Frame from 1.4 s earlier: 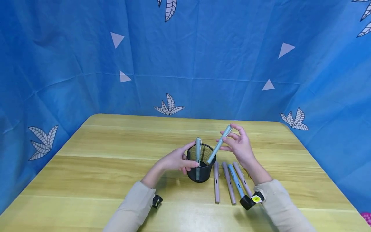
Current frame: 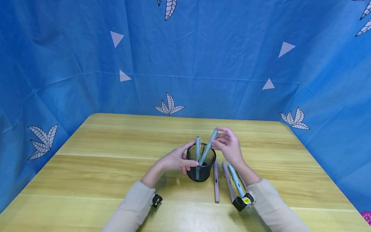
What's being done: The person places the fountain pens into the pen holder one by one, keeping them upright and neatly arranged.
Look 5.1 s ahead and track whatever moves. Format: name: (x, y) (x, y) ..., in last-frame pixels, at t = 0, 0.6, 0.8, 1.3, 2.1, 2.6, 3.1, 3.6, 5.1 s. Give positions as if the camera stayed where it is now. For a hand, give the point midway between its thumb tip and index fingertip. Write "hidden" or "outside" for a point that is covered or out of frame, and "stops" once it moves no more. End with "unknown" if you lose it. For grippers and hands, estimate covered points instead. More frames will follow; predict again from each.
pale green fountain pen: (208, 149) (205, 154) (206, 155) (205, 157) stops
right hand: (214, 134) (209, 138) (209, 139) (209, 140) (210, 140) (214, 141) (220, 142) (228, 147) (246, 160)

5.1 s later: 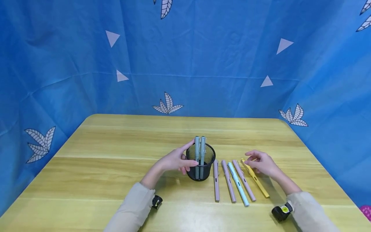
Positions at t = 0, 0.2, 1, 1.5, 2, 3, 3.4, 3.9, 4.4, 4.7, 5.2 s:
yellow fountain pen: (255, 179) (255, 179) (256, 179) (256, 180) (255, 178) (249, 170) (247, 168) (243, 164) (239, 164) (237, 163) (232, 160)
right hand: (245, 158) (247, 159) (247, 164) (246, 165) (248, 164) (249, 152) (247, 151) (242, 148) (238, 146) (236, 145) (233, 142)

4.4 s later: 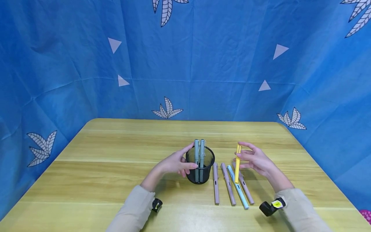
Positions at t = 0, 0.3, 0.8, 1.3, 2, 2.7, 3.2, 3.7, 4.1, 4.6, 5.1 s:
yellow fountain pen: (238, 164) (235, 162) (231, 160) (228, 156) (224, 151) (222, 145) (222, 141) (220, 140) (217, 143) (213, 147) (211, 148)
right hand: (237, 148) (235, 147) (232, 145) (230, 140) (228, 135) (230, 131) (231, 127) (229, 125) (226, 127) (220, 131) (216, 134)

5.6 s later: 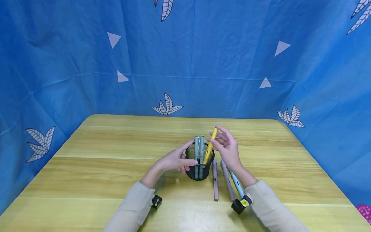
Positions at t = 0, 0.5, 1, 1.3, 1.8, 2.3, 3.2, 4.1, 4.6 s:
yellow fountain pen: (210, 147) (209, 151) (208, 153) (207, 153) (206, 156) stops
right hand: (214, 132) (212, 134) (210, 135) (209, 136) (208, 139) (209, 138) (214, 140) (222, 148) (227, 150)

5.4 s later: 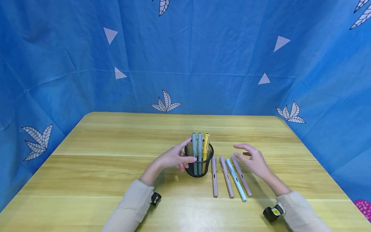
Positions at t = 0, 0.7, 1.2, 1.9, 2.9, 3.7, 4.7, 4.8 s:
right hand: (235, 149) (242, 152) (241, 156) (239, 160) (238, 164) stops

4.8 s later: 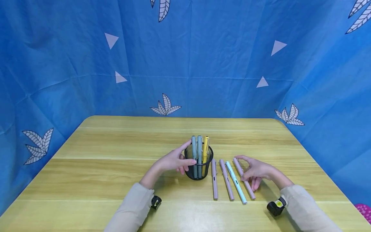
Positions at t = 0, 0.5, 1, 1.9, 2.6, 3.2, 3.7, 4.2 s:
lilac fountain pen: (244, 179) (244, 176) (243, 173) (238, 165) (231, 161) (229, 159) (228, 159) (227, 157)
right hand: (239, 167) (240, 164) (239, 161) (235, 153) (231, 152) (229, 151) (228, 151) (227, 148)

